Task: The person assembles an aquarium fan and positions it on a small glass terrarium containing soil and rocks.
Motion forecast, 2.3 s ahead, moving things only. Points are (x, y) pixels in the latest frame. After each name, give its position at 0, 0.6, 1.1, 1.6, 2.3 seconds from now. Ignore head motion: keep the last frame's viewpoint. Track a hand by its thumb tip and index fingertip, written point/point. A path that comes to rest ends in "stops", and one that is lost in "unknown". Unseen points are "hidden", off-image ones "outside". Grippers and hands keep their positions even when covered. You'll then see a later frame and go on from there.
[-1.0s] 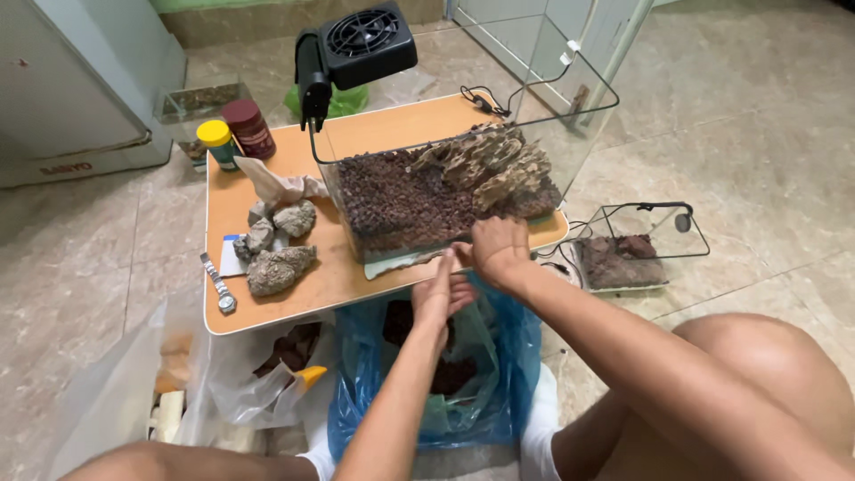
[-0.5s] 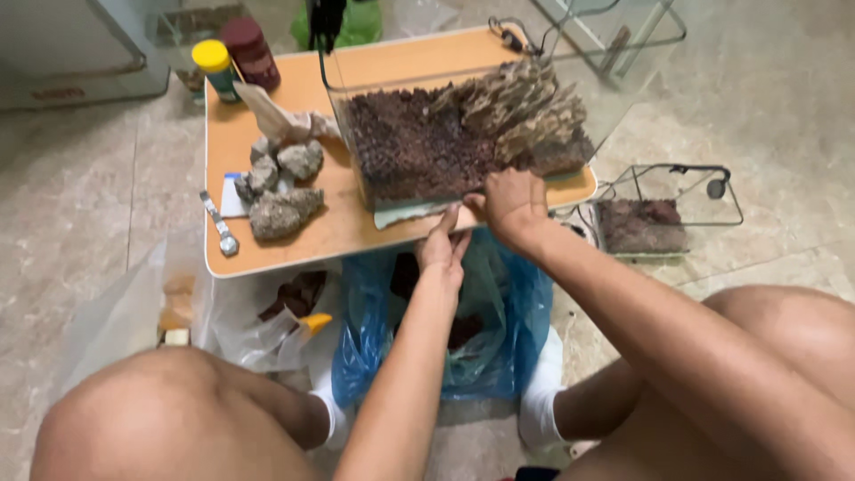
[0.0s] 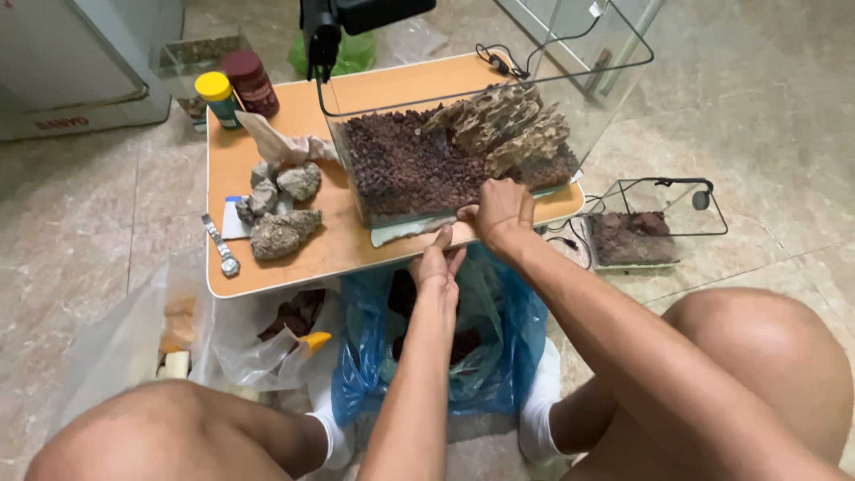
left hand: (451, 224)/(438, 237) (433, 231)/(438, 253) (299, 128)/(322, 147) (304, 101)/(312, 115) (389, 213)/(299, 138)
right hand: (458, 215)/(488, 205) (502, 196)/(502, 204) (603, 67)/(588, 89) (603, 71)/(585, 70) (578, 55)/(581, 49)

